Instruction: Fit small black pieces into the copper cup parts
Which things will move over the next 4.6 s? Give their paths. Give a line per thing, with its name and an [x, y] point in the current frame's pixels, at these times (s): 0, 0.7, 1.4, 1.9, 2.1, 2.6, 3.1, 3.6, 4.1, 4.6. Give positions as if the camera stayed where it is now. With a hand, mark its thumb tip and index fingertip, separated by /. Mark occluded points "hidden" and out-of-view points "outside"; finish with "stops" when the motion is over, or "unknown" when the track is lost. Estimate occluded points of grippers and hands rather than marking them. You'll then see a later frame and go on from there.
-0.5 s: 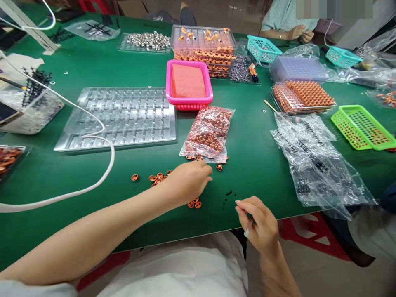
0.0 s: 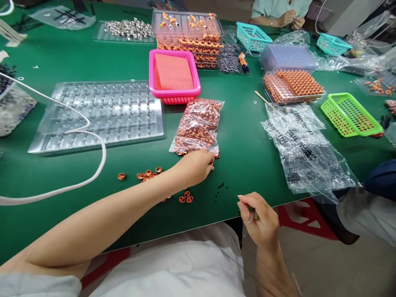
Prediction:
metal tweezers: [254, 214] [254, 198] [254, 200] [253, 201] [253, 200] [252, 200] [254, 203] [244, 211] [238, 210] [239, 210]
copper cup part: [212, 161] [203, 184] [202, 184] [203, 185] [203, 185] [202, 184] [204, 186] [203, 192] stops
left hand: [211, 165]/[210, 165] [206, 187]/[207, 185] [203, 186]/[206, 184] [203, 186]/[206, 185] [202, 187]/[205, 185] [202, 187]/[205, 184] [203, 188]/[206, 186] [204, 196]/[206, 194] [204, 197]/[209, 195] [206, 197]/[211, 192]
right hand: [242, 205]/[240, 199] [247, 197]/[242, 191] [244, 198]/[244, 193] [243, 199]/[241, 195] [242, 197]/[241, 194] [242, 198]/[240, 193] [242, 199]/[242, 196] [231, 208]/[230, 206] [224, 207]/[222, 204] [225, 206]/[224, 204]

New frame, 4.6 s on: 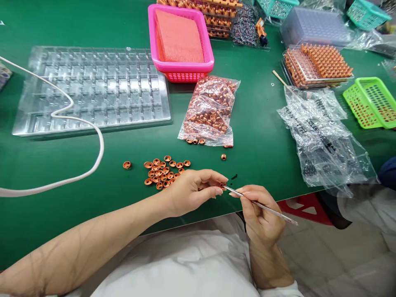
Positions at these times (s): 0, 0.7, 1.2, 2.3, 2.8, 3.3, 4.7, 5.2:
metal tweezers: [260, 205] [265, 206] [259, 207] [257, 209] [260, 210] hidden [244, 234] [242, 230]
copper cup part: [222, 186] [221, 184] [221, 184] [220, 184] [220, 184] [222, 188] [227, 208] [227, 207]
left hand: [224, 190]/[228, 185] [222, 187]/[224, 186] [220, 187]/[222, 185] [220, 187]/[222, 185] [222, 188]/[222, 185] [223, 191]/[224, 189] [225, 207]/[232, 210] [226, 207]/[231, 211]

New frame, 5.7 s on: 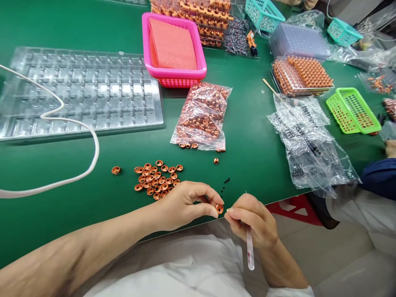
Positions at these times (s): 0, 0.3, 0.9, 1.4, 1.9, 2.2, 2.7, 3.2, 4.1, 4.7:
metal tweezers: [249, 235] [234, 233] [233, 242] [235, 245] [235, 243] [235, 242] [237, 234] [231, 235] [270, 216] [267, 204]
left hand: [220, 212]/[221, 210] [220, 212]/[222, 211] [219, 215]/[224, 215] [220, 217]/[225, 219] [220, 217]/[225, 220] [219, 216]/[223, 220] [219, 210]/[221, 209] [218, 213]/[221, 216] [221, 212]/[218, 205] [197, 175]/[196, 172]
right hand: [230, 214]/[228, 214] [227, 220]/[219, 216] [229, 228]/[218, 222] [227, 228]/[219, 223] [228, 227]/[219, 226] [226, 226]/[217, 225] [225, 217]/[221, 215] [225, 222]/[215, 221] [246, 208]/[248, 207] [250, 198]/[247, 197]

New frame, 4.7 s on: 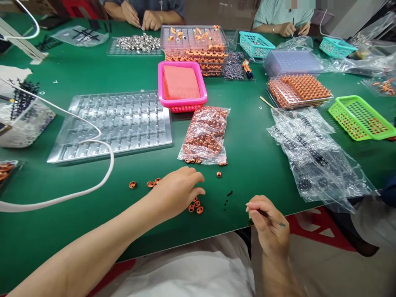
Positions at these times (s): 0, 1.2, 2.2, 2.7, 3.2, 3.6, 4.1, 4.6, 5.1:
metal tweezers: [269, 217] [259, 210] [257, 212] [253, 211] [252, 212] [258, 213] [249, 216] [250, 216] [252, 222]
copper cup part: [219, 174] [212, 189] [209, 187] [210, 188] [212, 190] [212, 194] [214, 198] [216, 203] [215, 205]
left hand: [201, 188]/[200, 185] [215, 192]/[218, 190] [212, 192]/[214, 190] [211, 192]/[216, 188] [212, 194]/[216, 191] [213, 197]/[213, 197] [215, 203]/[218, 199] [216, 207]/[220, 204] [217, 210]/[221, 206]
right hand: [252, 211]/[247, 209] [248, 208]/[246, 203] [245, 208]/[243, 205] [241, 208]/[240, 203] [241, 209]/[239, 204] [246, 208]/[245, 206] [234, 210]/[233, 207] [234, 212]/[234, 209] [235, 216]/[234, 212]

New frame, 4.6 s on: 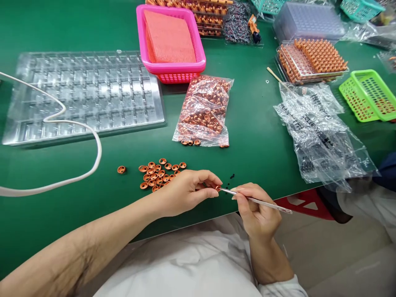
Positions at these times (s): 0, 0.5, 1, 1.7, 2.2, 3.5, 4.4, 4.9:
metal tweezers: [256, 200] [258, 207] [261, 210] [254, 213] [247, 222] [253, 216] [259, 218] [270, 217]
right hand: [238, 196]/[238, 194] [238, 200]/[240, 197] [240, 201]/[244, 197] [235, 204]/[236, 199] [230, 208]/[227, 206] [235, 206]/[234, 201] [240, 209]/[237, 205] [252, 209]/[251, 205]

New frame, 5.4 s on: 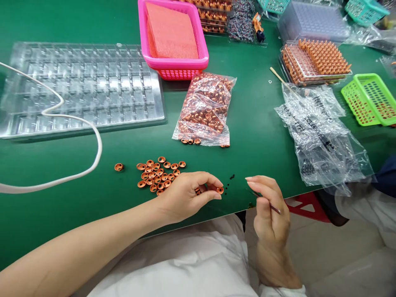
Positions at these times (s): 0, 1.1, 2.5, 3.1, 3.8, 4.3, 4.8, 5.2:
metal tweezers: [265, 202] [258, 214] [259, 215] [257, 218] [257, 218] [257, 218] [251, 229] [247, 236]
right hand: [259, 199]/[249, 186] [233, 203]/[235, 197] stops

